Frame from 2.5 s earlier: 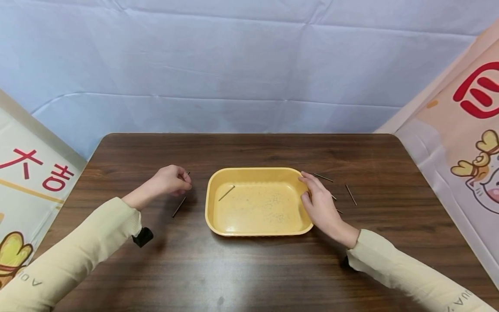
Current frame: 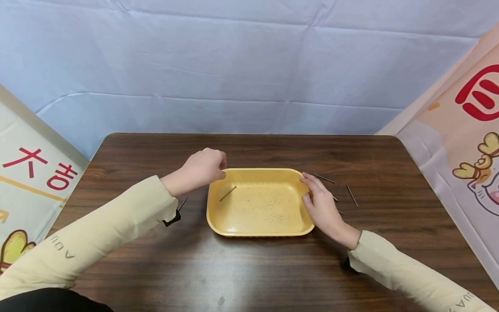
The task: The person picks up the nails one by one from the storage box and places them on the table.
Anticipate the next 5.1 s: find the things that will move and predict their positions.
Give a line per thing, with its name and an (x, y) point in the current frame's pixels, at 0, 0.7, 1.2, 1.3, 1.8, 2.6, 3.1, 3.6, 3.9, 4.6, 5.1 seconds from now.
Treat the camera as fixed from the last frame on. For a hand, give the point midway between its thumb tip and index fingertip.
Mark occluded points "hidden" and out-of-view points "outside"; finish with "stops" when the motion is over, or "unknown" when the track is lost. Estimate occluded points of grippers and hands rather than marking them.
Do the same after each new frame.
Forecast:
left hand: (229, 172) (240, 170) (244, 170) (246, 169) (251, 171) (252, 176) (251, 182) (249, 187) (250, 190) (254, 191) (257, 185)

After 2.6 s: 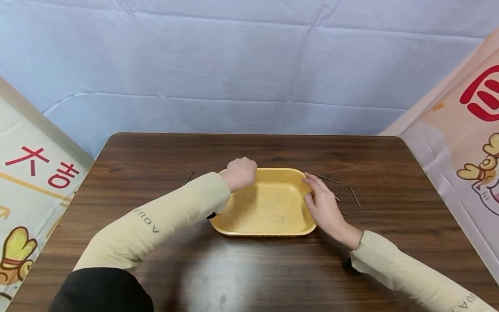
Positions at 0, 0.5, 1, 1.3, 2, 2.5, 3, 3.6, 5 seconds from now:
left hand: (254, 176) (253, 182) (251, 187) (252, 190) (256, 191) (259, 185) (258, 181) (262, 169) (258, 158)

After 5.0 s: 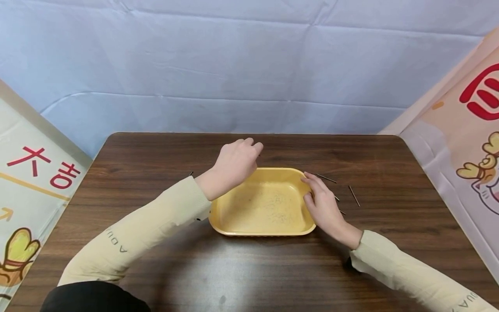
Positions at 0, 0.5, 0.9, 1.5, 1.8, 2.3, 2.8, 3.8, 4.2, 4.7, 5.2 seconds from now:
thin dark metal nail: hidden hidden (246, 155) (231, 155) (225, 156) hidden hidden hidden hidden hidden hidden
left hand: (257, 157) (249, 157) (244, 158) (231, 158) (225, 157) (209, 160) (200, 162) (190, 168) (184, 173) (181, 179) (179, 183)

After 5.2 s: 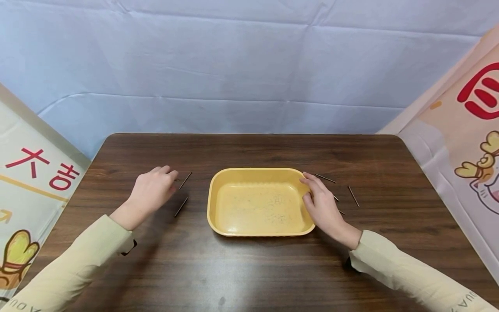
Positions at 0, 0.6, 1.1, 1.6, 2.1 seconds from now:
thin dark metal nail: hidden (171, 184) (167, 189) (165, 193) hidden
left hand: (178, 184) (173, 187) (172, 191) (171, 194) unknown

